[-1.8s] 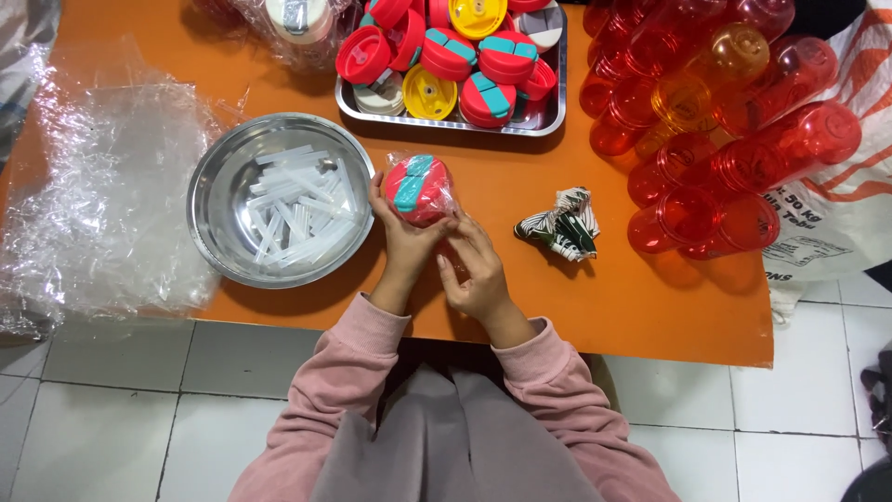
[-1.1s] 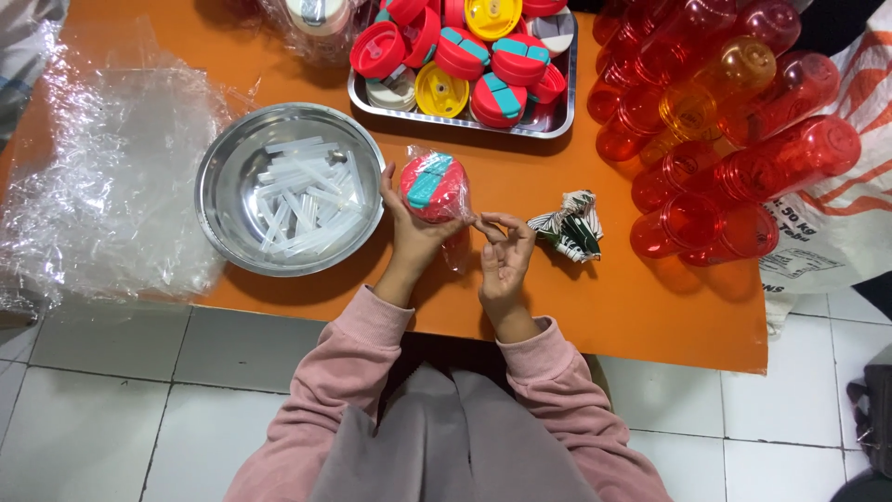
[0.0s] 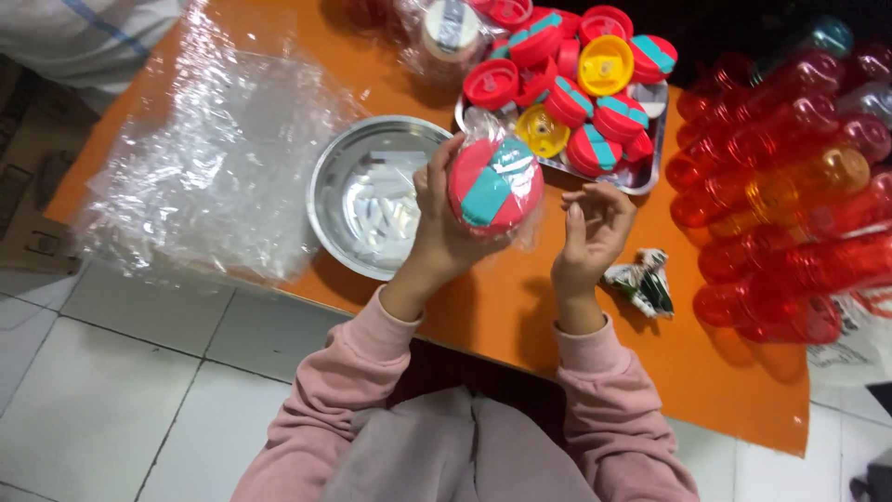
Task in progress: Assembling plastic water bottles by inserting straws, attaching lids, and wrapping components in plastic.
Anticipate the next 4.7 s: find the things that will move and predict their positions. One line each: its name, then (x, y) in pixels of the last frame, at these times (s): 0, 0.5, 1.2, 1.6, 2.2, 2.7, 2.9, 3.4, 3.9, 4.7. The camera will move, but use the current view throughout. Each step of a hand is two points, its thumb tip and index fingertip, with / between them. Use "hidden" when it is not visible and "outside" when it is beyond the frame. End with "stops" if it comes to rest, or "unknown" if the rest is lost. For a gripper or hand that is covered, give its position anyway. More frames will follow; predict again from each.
plastic-wrapped bottle with red and teal lid: (493, 188) (367, 8) (385, 37) (386, 40) (385, 32) (383, 34) (383, 29) (386, 24) (383, 20) (369, 34)
left hand: (521, 234)/(460, 135) (402, 23)/outside (410, 47)/outside (398, 68)/(349, 7) (405, 49)/outside (390, 60)/(331, 10) (388, 57)/outside (390, 48)/outside (406, 54)/outside (560, 235)/(573, 204)
right hand: (576, 203)/(600, 190) (480, 53)/(478, 38) (430, 21)/outside (435, 25)/outside (431, 22)/outside (430, 17)/outside (431, 14)/outside (429, 14)/outside (449, 8)/outside (582, 216)/(582, 194)

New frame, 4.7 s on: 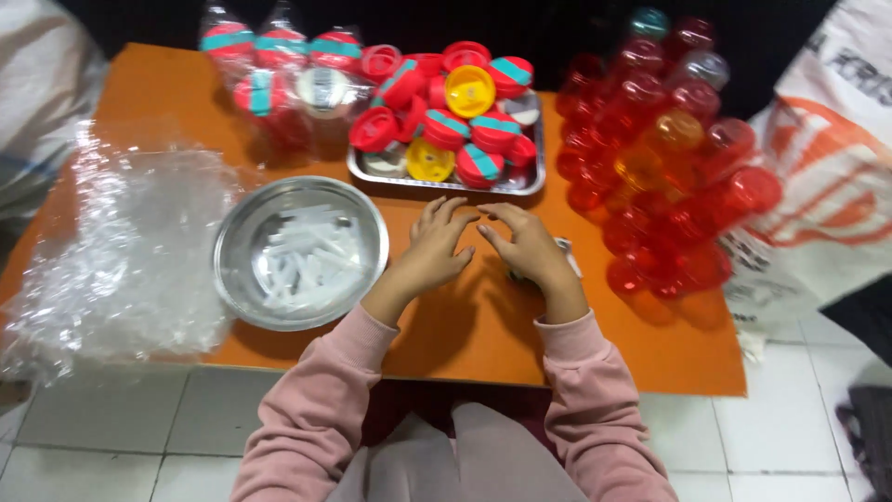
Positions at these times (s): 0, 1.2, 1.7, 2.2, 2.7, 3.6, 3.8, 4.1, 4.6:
red translucent bottle body: (645, 271) (633, 268) (627, 272) (588, 268) (489, 227) (466, 226) (461, 219) (463, 225) (454, 223)
green and white patterned cloth: (563, 257) (563, 257) (563, 257) (563, 257) (546, 270) (481, 220) (467, 238) (479, 213) (482, 221)
left hand: (469, 250)/(476, 219) (634, 301)/(617, 253) (643, 305)/(619, 250) (608, 294)/(580, 243) (500, 247)/(482, 207) (447, 205)/(475, 209) (443, 204)/(466, 216) (447, 200)/(469, 214) (433, 209)/(466, 203)
right hand: (482, 228)/(477, 208) (629, 310)/(656, 295) (623, 317)/(639, 302) (611, 317)/(620, 300) (522, 306)/(549, 264) (486, 226)/(479, 210) (464, 249)/(458, 237) (483, 220)/(477, 207) (483, 228)/(476, 203)

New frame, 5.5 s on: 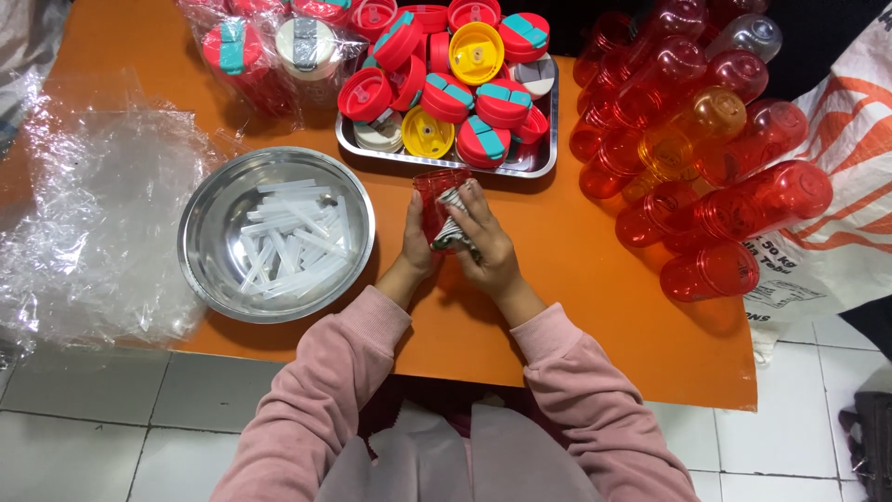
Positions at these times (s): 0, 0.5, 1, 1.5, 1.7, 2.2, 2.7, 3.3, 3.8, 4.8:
left hand: (411, 188)/(454, 179) (427, 190)/(458, 187) (433, 192)/(450, 181) (416, 188)/(445, 182) (406, 186)/(444, 177) (407, 184)/(447, 179) (426, 180)/(453, 184) (405, 177)/(454, 173) (400, 179)/(449, 173) (412, 183)/(458, 180)
right hand: (454, 239)/(448, 208) (455, 244)/(448, 209) (447, 237)/(447, 203) (442, 247)/(434, 212) (459, 229)/(459, 191) (453, 227)/(448, 193) (464, 217)/(461, 183) (452, 238)/(446, 206) (450, 239)/(445, 208) (434, 259)/(427, 228)

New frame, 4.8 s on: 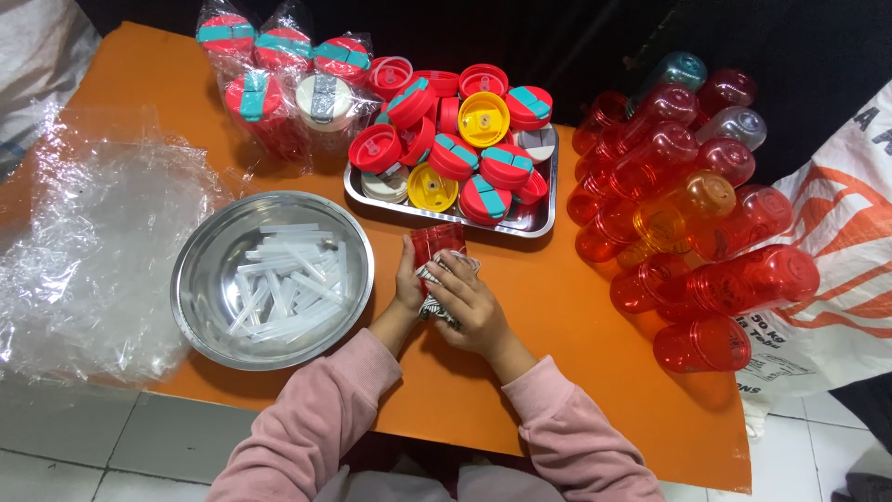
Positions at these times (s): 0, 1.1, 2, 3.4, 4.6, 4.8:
green and white patterned cloth: (443, 289) (465, 281) (440, 293) (439, 294) (467, 281) (449, 284)
right hand: (428, 317)/(423, 285) (461, 291)/(456, 257) (436, 318)/(428, 284) (430, 321)/(420, 289) (468, 297)/(458, 258) (443, 292)/(449, 263)

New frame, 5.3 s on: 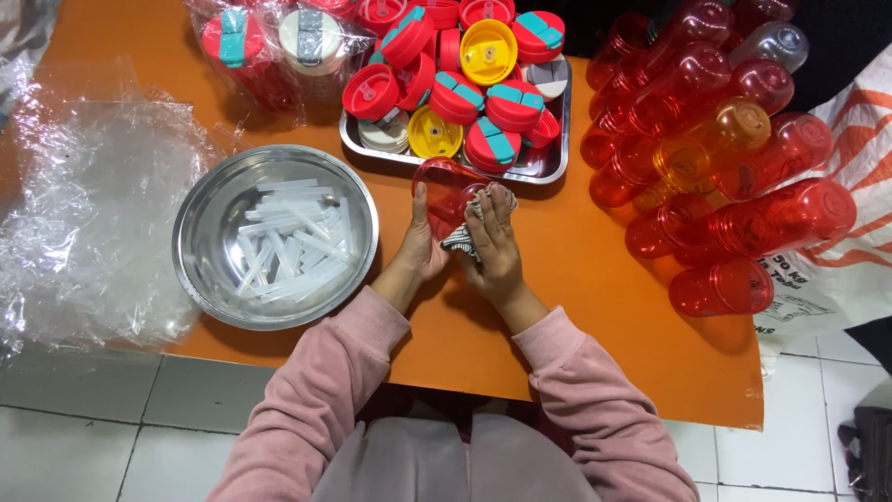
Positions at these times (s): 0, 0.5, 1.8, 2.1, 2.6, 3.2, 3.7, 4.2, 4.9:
red translucent bottle body: (449, 198) (447, 199) (458, 224) (461, 226) (459, 229) (464, 226) (463, 228) (466, 228) (459, 222)
green and white patterned cloth: (471, 227) (467, 227) (489, 216) (495, 214) (481, 217) (501, 214) (499, 218) (508, 221) (481, 229)
left hand: (421, 178)/(463, 178) (410, 176)/(460, 179) (448, 217)/(458, 190) (451, 213)/(462, 191) (450, 211)/(465, 197) (450, 212)/(463, 192) (448, 210)/(461, 194) (443, 208)/(462, 175) (453, 212)/(451, 179)
right hand: (462, 240)/(466, 210) (461, 239)/(463, 207) (476, 227)/(479, 210) (486, 223)/(483, 207) (474, 232)/(465, 221) (502, 220)/(497, 207) (493, 224)/(491, 210) (503, 219)/(501, 204) (464, 235)/(469, 222)

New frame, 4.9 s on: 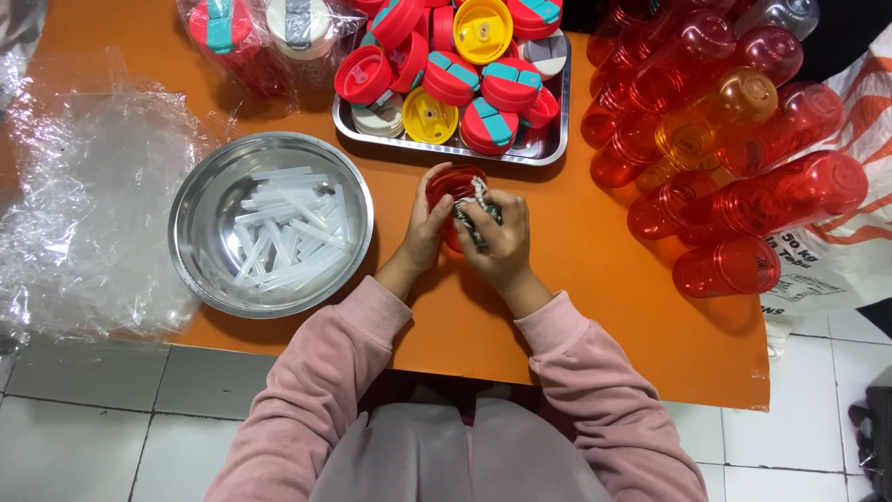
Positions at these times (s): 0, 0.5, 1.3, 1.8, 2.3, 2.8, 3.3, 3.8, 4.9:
red translucent bottle body: (456, 206) (458, 221) (459, 216) (455, 214) (455, 222) (460, 231) (454, 226) (452, 224) (457, 232)
green and white patterned cloth: (477, 213) (494, 207) (492, 205) (481, 207) (482, 211) (493, 205) (486, 201) (488, 202) (492, 223)
right hand: (459, 219)/(464, 206) (487, 206)/(485, 196) (486, 206)/(484, 195) (468, 210)/(469, 203) (475, 208)/(472, 198) (487, 205)/(484, 196) (474, 210)/(474, 194) (476, 211)/(477, 190) (483, 217)/(480, 187)

